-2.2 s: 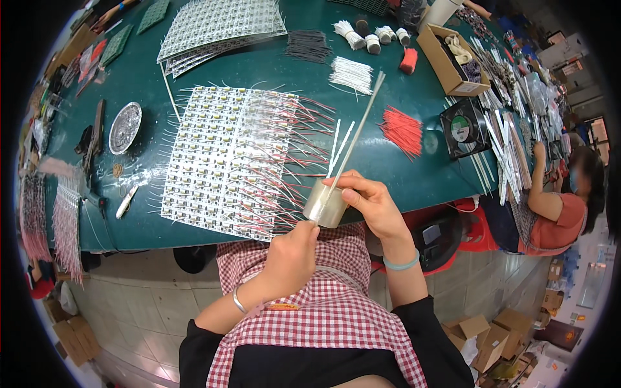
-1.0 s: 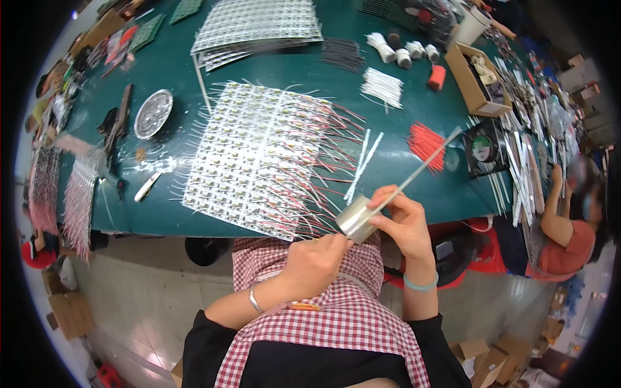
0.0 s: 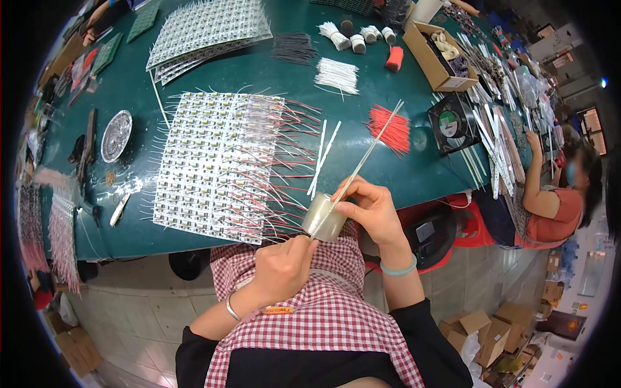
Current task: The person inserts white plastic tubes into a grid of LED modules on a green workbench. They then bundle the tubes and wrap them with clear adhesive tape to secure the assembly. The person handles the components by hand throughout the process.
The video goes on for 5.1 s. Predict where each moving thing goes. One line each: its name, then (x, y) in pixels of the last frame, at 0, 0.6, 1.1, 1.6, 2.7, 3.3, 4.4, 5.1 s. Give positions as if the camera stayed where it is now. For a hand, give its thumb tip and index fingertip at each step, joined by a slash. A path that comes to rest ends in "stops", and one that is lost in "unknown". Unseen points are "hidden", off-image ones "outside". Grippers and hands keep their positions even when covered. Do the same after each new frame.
roll of clear adhesive tape: (325, 218) (328, 225) (331, 222) (335, 221) (344, 231) (372, 237) (386, 246) (392, 251)
bundle of long thin white strips: (359, 167) (343, 171) (363, 171) (379, 178) (379, 205) (427, 226) (435, 230) (437, 238)
left hand: (315, 246)/(308, 245) (303, 249)/(311, 260) (311, 245)/(318, 257) (324, 246)/(314, 245) (327, 254)/(331, 265) (353, 265)/(348, 258) (362, 276)/(357, 277) (365, 275)/(359, 266)
right hand: (338, 207)/(335, 200) (341, 214)/(330, 199) (340, 226)/(331, 202) (342, 224)/(339, 208) (354, 238)/(361, 215) (374, 253)/(392, 233) (407, 261)/(403, 236) (400, 259)/(407, 240)

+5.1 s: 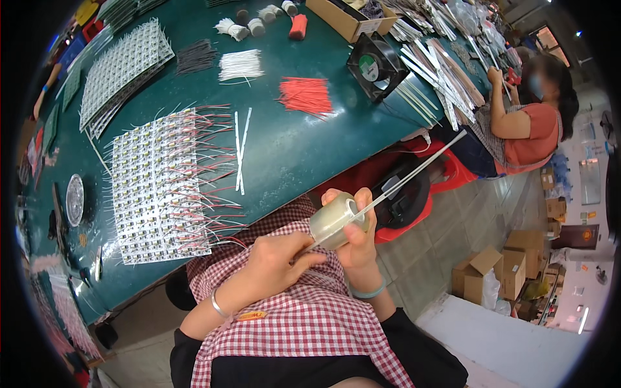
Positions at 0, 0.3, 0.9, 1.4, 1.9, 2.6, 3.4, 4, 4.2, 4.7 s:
roll of clear adhesive tape: (339, 221) (339, 228) (294, 213) (292, 200) (277, 212) (288, 213) (298, 209) (306, 212) (305, 206) (301, 197)
bundle of long thin white strips: (388, 192) (386, 195) (334, 173) (332, 153) (326, 174) (330, 176) (342, 159) (339, 182) (335, 160) (328, 139)
left hand: (319, 255)/(311, 247) (317, 259)/(321, 273) (281, 244)/(297, 263) (284, 234)/(281, 234) (273, 240)/(286, 256) (266, 239)/(280, 267) (283, 236)/(287, 249) (272, 237)/(286, 257) (278, 232)/(289, 243) (293, 242)/(281, 235)
right hand: (349, 228)/(356, 205) (376, 236)/(343, 196) (309, 210)/(289, 174) (298, 202)/(293, 167) (309, 203)/(274, 165) (309, 211)/(290, 179) (315, 202)/(301, 179) (346, 188)/(302, 178) (345, 188)/(306, 177) (339, 182)/(309, 168)

